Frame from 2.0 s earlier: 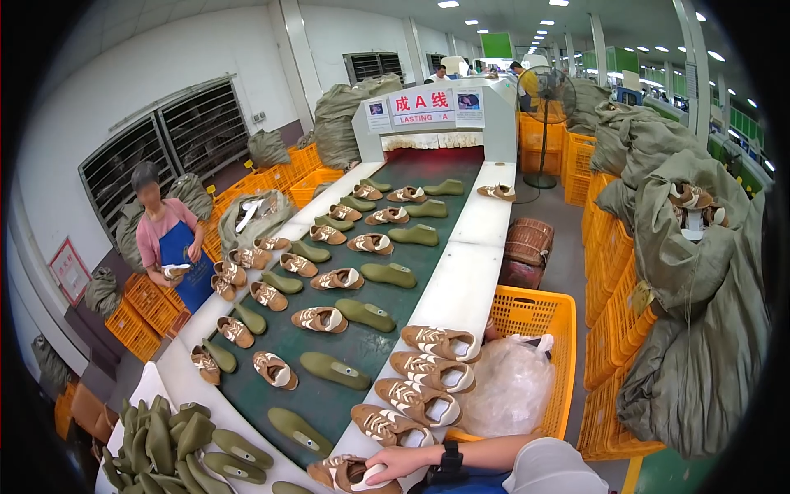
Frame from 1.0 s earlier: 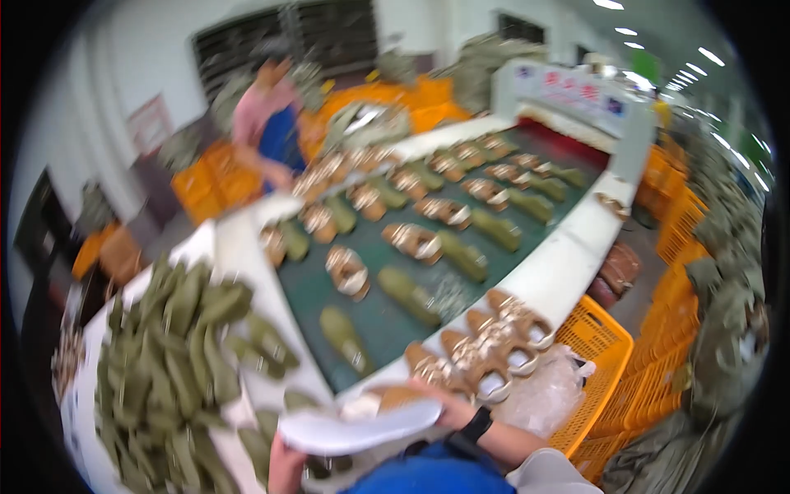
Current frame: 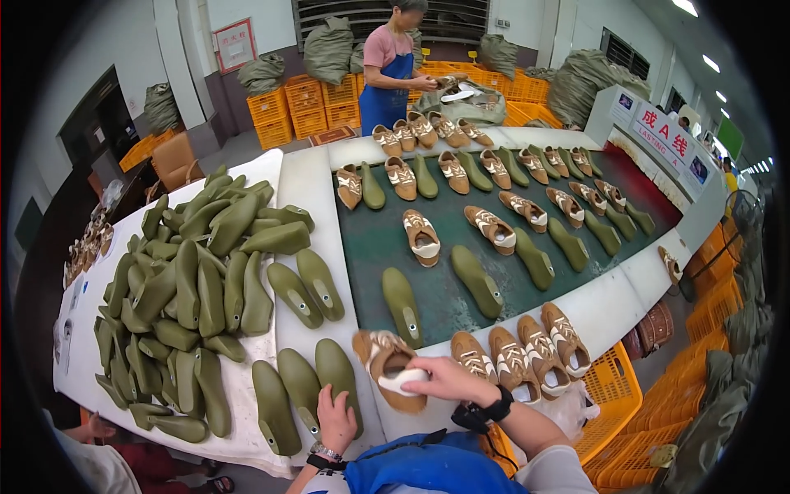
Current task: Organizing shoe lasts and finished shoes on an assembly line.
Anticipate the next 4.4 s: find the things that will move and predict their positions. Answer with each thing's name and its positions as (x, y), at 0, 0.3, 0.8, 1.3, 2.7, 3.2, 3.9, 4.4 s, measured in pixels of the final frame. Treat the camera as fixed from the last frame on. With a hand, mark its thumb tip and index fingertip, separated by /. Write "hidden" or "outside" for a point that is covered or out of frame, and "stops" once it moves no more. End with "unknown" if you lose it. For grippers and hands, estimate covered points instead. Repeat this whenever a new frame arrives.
brown and white sneaker: (391, 368) (365, 285) (384, 253) stops
green shoe last: (338, 380) (338, 380) (338, 380) (338, 380) (338, 380) (338, 380) (343, 382) (387, 370)
left hand: (353, 411)/(345, 394) (350, 417)/(330, 398) (349, 416)/(327, 399) (333, 356)/(342, 344) (459, 323)/(455, 320) (338, 408)/(319, 395) (314, 405)/(304, 390) (308, 413)/(301, 400)
right hand: (405, 387)/(407, 374) (374, 308)/(375, 298) (390, 306)/(378, 298) (478, 400)/(477, 381) (470, 402)/(471, 379) (474, 403)/(476, 380) (338, 416)/(329, 398) (403, 357)/(396, 352)

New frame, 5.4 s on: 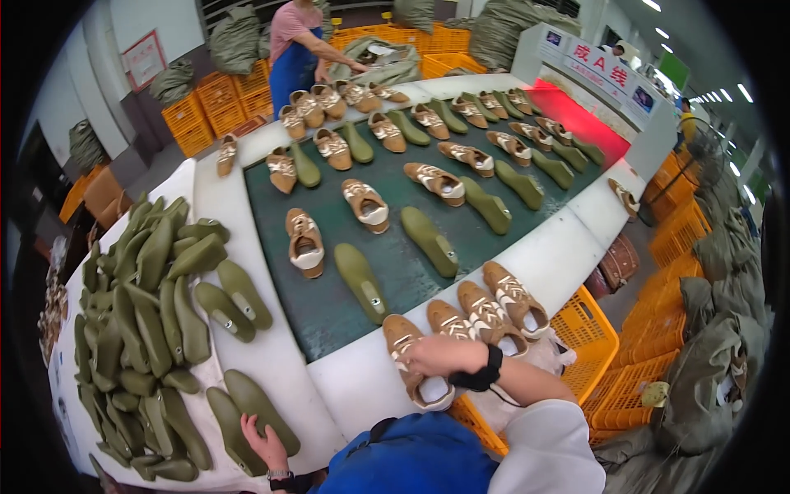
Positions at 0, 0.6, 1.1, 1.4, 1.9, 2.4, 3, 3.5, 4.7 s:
green shoe last: (244, 293) (244, 293) (244, 293) (244, 293) (244, 293) (245, 287) (328, 384) (335, 381) (322, 378)
green shoe last: (225, 311) (225, 311) (225, 311) (225, 311) (225, 311) (231, 311) (297, 400) (288, 386) (288, 386)
green shoe last: (260, 410) (260, 410) (260, 410) (260, 410) (258, 409) (263, 407) (268, 409) (273, 407) (252, 389)
green shoe last: (235, 429) (223, 445) (231, 437) (233, 428) (219, 423) (226, 416) (238, 422) (242, 420) (226, 403)
left hand: (267, 428)/(256, 418) (275, 435)/(250, 425) (266, 446)/(235, 432) (275, 442)/(241, 429) (288, 433)/(258, 420) (291, 438)/(265, 426) (284, 435)/(259, 422) (291, 430)/(266, 421) (202, 304)/(218, 268)
right hand: (420, 357)/(406, 353) (324, 421)/(306, 418) (280, 418)/(259, 405) (281, 416)/(258, 406) (259, 354)/(250, 335) (246, 322)/(259, 312) (325, 426)/(318, 399) (336, 425)/(327, 398) (432, 149)/(423, 130)

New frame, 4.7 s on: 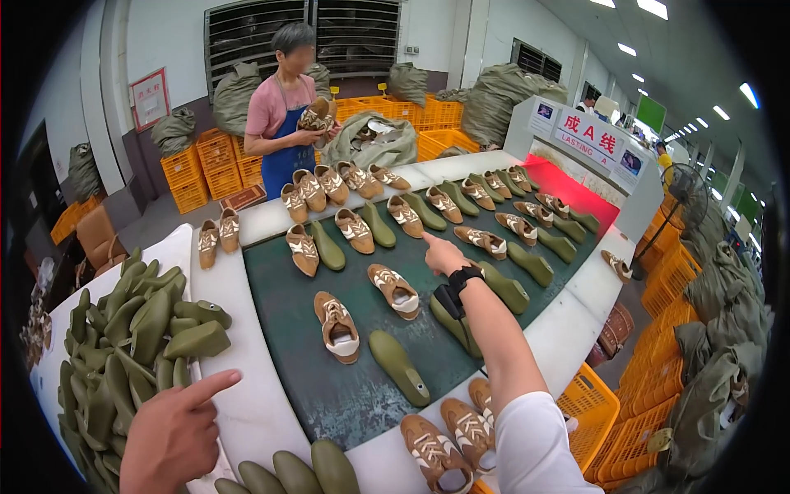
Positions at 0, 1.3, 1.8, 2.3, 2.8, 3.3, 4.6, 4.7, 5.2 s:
left hand: (230, 433)/(239, 395) outside outside outside outside (263, 493)/(241, 480) outside outside unknown
right hand: (436, 257)/(427, 234) outside outside outside outside outside outside outside outside

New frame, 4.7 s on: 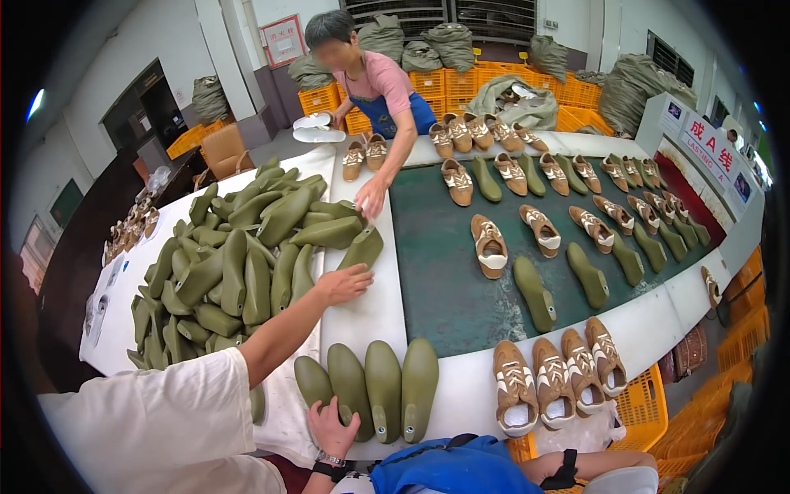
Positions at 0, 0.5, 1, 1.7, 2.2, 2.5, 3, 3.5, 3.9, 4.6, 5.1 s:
brown and white sneaker: (515, 388) (515, 388) (515, 388) (515, 388) (515, 388) (515, 388) (515, 388) (521, 387) (452, 248) stops
green shoe last: (418, 388) (418, 388) (419, 383) (433, 378) (464, 297) (472, 293) (494, 295) stops
right hand: (513, 484)/(510, 484) (517, 481)/(518, 479) (403, 408)/(405, 383) (427, 417)/(424, 403) (469, 308)/(467, 301) (473, 313)/(471, 303) (501, 368)/(505, 367) (515, 427)/(521, 418) (466, 292)/(467, 282) (455, 314)/(442, 301) (369, 423)/(362, 392)

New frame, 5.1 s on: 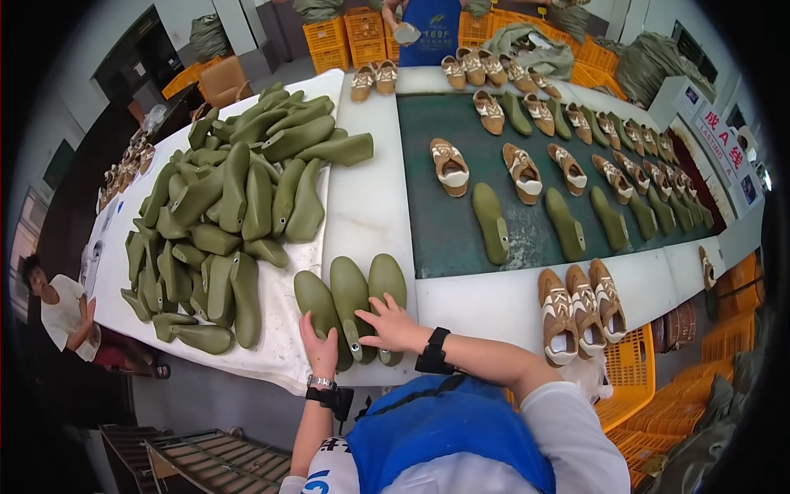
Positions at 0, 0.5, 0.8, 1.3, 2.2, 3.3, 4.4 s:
green shoe last: (388, 303) (411, 305) (427, 298) (424, 308) (424, 308) (424, 308) (419, 303)
green shoe last: (318, 312) (341, 315) (357, 303) (352, 304) (358, 305) (356, 307) (351, 303)
left hand: (331, 330)/(309, 313) (356, 338)/(343, 318) (367, 330)/(357, 311) (358, 326)/(346, 306) (363, 328)/(353, 311) (363, 330)/(352, 312) (356, 330)/(347, 311)
right hand: (365, 342)/(359, 310) (372, 345)/(372, 313) (387, 340)/(388, 307) (417, 316)/(411, 287) (409, 332)/(409, 326) outside (399, 346)/(401, 334)

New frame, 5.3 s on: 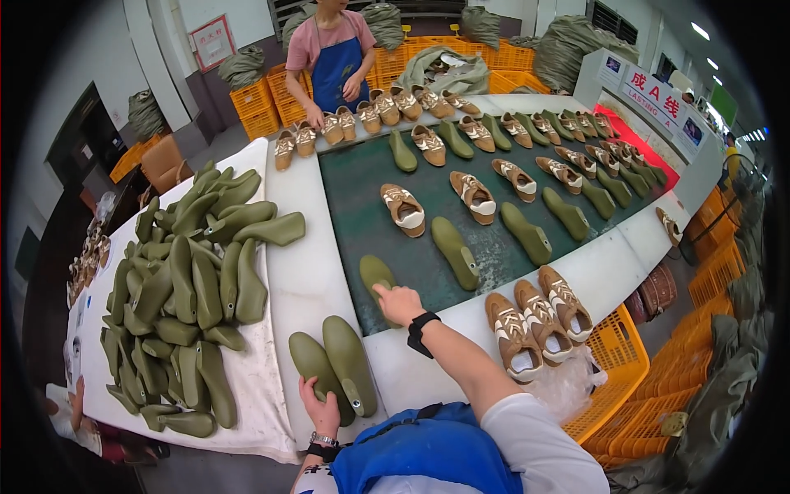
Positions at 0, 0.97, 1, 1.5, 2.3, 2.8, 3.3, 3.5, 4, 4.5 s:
brown and white sneaker: (512, 335) (512, 335) (512, 335) (512, 335) (512, 335) (512, 335) (530, 337) (532, 336) (437, 272) (382, 230)
green shoe last: (383, 289) (412, 276) stops
left hand: (328, 396)/(315, 381) (349, 386)/(332, 372) (350, 385)/(333, 371) (342, 375)/(329, 365) (347, 375)/(331, 363) (367, 391)/(359, 377) (379, 401)/(362, 378) (375, 399)/(358, 376) (378, 402)/(361, 380) (379, 406)/(363, 386)
right hand: (383, 301)/(377, 290) (380, 368)/(370, 347) (378, 377)/(369, 355) (360, 384)/(353, 362) (363, 378)/(356, 353) (416, 375)/(413, 352) (538, 372)/(543, 360) (536, 378)/(540, 367) (459, 326)/(463, 314) (382, 250)/(387, 243)

